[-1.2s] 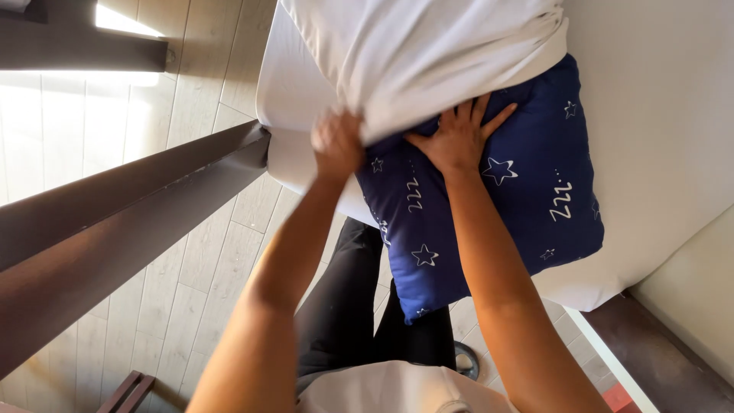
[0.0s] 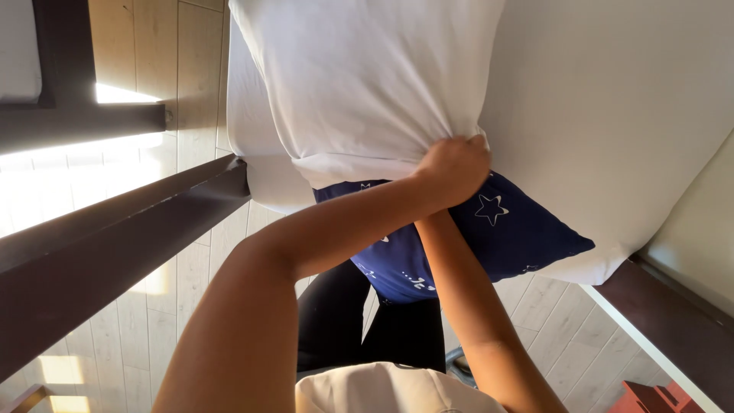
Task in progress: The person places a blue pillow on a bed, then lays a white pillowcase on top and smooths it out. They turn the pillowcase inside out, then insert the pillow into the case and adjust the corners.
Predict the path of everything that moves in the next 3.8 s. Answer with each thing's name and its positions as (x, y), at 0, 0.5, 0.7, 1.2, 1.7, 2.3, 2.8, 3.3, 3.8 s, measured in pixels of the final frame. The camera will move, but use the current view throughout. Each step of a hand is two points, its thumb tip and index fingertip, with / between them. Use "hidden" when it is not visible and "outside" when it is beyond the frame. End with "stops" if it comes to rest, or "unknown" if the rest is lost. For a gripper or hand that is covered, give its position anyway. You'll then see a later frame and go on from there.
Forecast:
blue pillow with star pattern: (459, 229) (444, 221) (437, 217) (453, 113) (453, 123) (474, 140) (469, 132) (474, 134) (408, 185)
white pillowcase: (367, 80) (365, 66) (348, 55) (273, 16) (298, 27) (328, 50) (323, 63) (336, 50) (275, 49)
left hand: (479, 162)/(477, 147) (457, 173)/(435, 109) (439, 123)/(378, 66) (298, 113)/(316, 99) (315, 77)/(287, 31) (399, 100)/(413, 66) (312, 156)/(303, 137) (415, 143)/(397, 117) (356, 24)/outside
right hand: (407, 159)/(427, 128) (487, 189)/(500, 158) (459, 174)/(467, 164) (351, 229)/(341, 197) (350, 159)/(363, 79) (374, 128)/(383, 91) (349, 155)/(364, 101) (524, 67)/(573, 7) (365, 183)/(340, 149)

